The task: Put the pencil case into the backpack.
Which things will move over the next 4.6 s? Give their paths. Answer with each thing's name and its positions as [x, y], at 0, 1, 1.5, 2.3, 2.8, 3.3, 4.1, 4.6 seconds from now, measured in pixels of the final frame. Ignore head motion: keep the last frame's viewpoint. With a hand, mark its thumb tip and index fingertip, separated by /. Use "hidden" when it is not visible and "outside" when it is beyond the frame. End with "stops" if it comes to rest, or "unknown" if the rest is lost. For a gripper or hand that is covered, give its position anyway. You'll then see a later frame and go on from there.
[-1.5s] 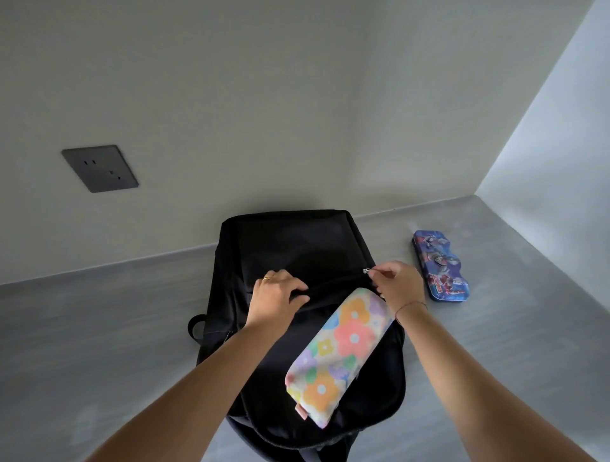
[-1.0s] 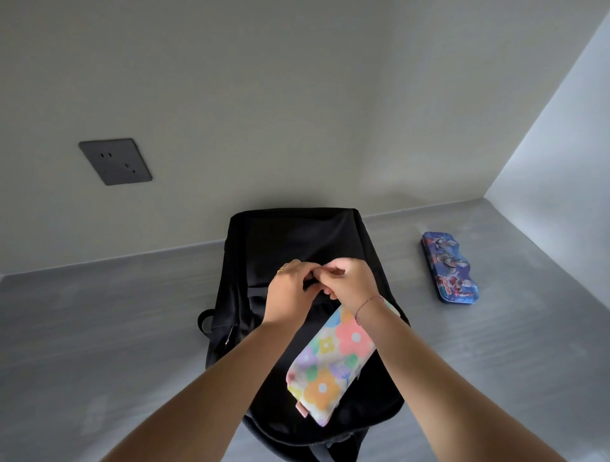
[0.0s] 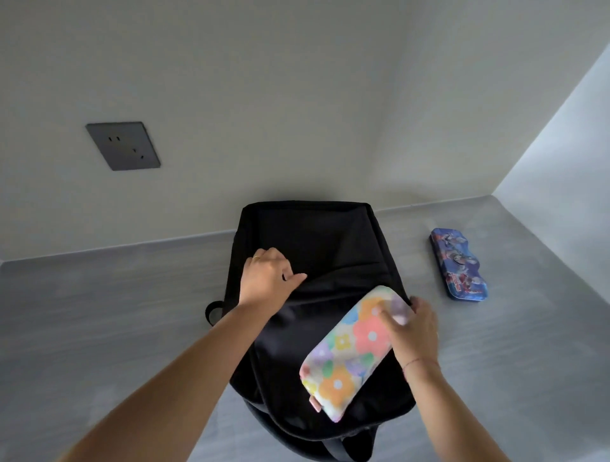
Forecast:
black Nike backpack: [317, 324] [318, 322] [320, 321] [324, 319] [320, 322] [314, 301] stops
floral pencil pouch: [354, 351] [336, 331] [318, 310] [316, 268] hidden hidden hidden hidden
blue cartoon pencil case: [459, 265] [459, 265] [459, 265] [459, 265] [459, 265] [459, 265] [460, 262] [478, 256]
left hand: [302, 273]/[287, 281] [296, 279]/[297, 272] [294, 236]/[296, 233] [286, 260]/[286, 258] [283, 257]/[283, 253] [322, 256]/[320, 242] [460, 272]/[449, 264] [475, 271]/[460, 246]
right hand: [373, 305]/[403, 298] [344, 318]/[338, 312] [328, 289]/[320, 294] [307, 267]/[307, 274] [337, 251]/[310, 249] [358, 259]/[337, 264] [468, 262]/[466, 271] [483, 255]/[471, 256]

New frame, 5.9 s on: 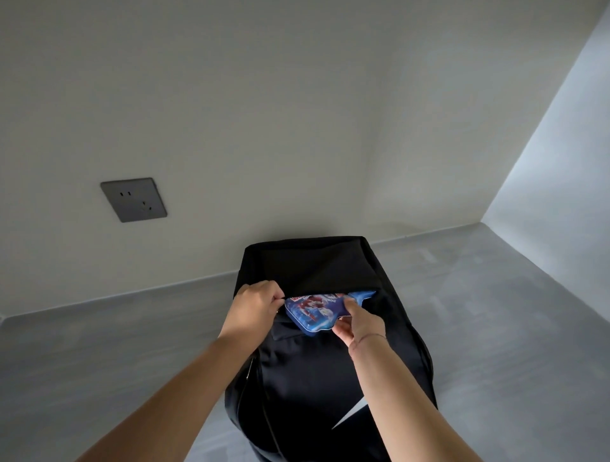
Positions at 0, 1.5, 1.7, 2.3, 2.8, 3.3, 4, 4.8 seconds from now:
left hand: [279, 295]/[277, 296] [274, 330]/[271, 326] [275, 314]/[272, 326] [268, 328]/[275, 316] [271, 333]/[283, 322] [291, 308]/[288, 327] [278, 305]/[279, 307] [339, 307]/[335, 305]
right hand: [340, 298]/[338, 309] [290, 326]/[287, 304] [271, 321]/[269, 308] [275, 321]/[273, 308] [274, 323]/[273, 318] [296, 313]/[296, 314] [304, 310]/[302, 312] [387, 292]/[384, 293]

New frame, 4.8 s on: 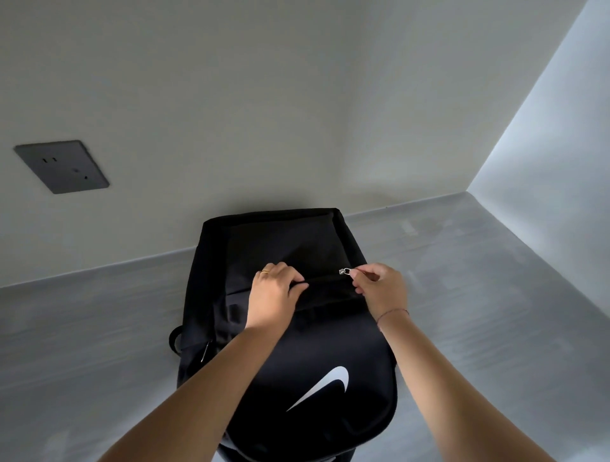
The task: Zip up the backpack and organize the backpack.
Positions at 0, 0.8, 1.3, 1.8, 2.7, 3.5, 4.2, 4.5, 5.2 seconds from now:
black Nike backpack: [288, 331] [289, 332] [281, 333] [284, 339] [293, 353] [307, 353] [309, 338] [307, 333] [295, 330]
left hand: [302, 287]/[298, 285] [191, 350]/[183, 350] [188, 366]/[192, 375] [202, 360]/[201, 380] [214, 387]/[204, 379] [318, 443]/[309, 421] [383, 415]/[374, 415] [395, 399]/[381, 382] [396, 366]/[375, 348]
right hand: [355, 271]/[351, 271] [197, 364]/[199, 367] [207, 348]/[202, 355] [214, 417]/[209, 434] [320, 450]/outside [417, 416]/[417, 429] [422, 351]/[421, 351] [416, 333]/[417, 337] [395, 332]/[405, 334]

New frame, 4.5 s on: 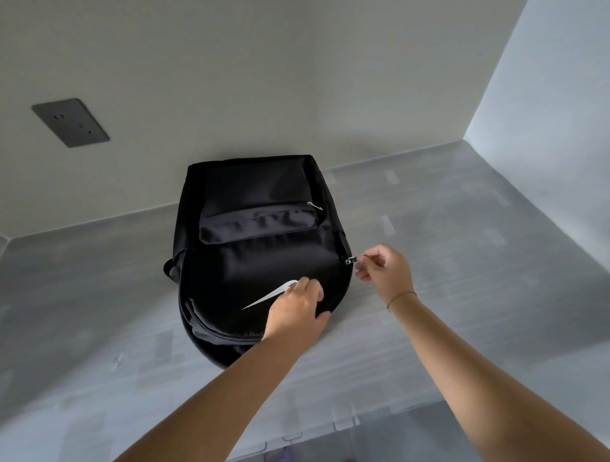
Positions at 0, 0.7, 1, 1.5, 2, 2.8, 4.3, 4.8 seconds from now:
black Nike backpack: [259, 252] [257, 255] [259, 254] [258, 254] [258, 257] [177, 213] [205, 172] [217, 183]
left hand: [330, 305]/[321, 293] [345, 288]/[329, 273] [336, 279]/[330, 274] [337, 285]/[329, 278] [238, 311]/[230, 336] [98, 157]/[107, 164] [322, 192]/[226, 138] [230, 206]/[221, 142]
right hand: [363, 259]/[362, 261] [347, 260]/[356, 261] [350, 239]/[360, 244] [340, 233]/[350, 237] [319, 264]/[326, 267] [253, 194]/[249, 194] [238, 117]/[250, 132] [235, 124]/[238, 137]

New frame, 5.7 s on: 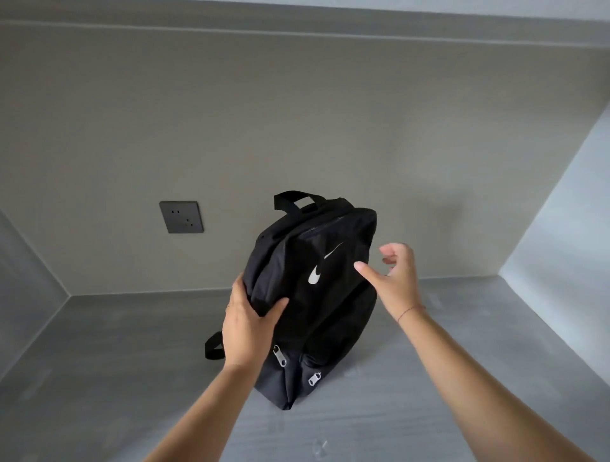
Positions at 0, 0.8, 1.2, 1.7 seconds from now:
black Nike backpack: [310, 297] [291, 291] [296, 286] [298, 276]
left hand: [288, 298]/[252, 274] [272, 320]/[240, 305] [243, 270]/[233, 266] [271, 271]/[244, 250]
right hand: [358, 262]/[379, 247] [321, 246]/[321, 248] [339, 257]/[356, 271] [327, 265]/[339, 252]

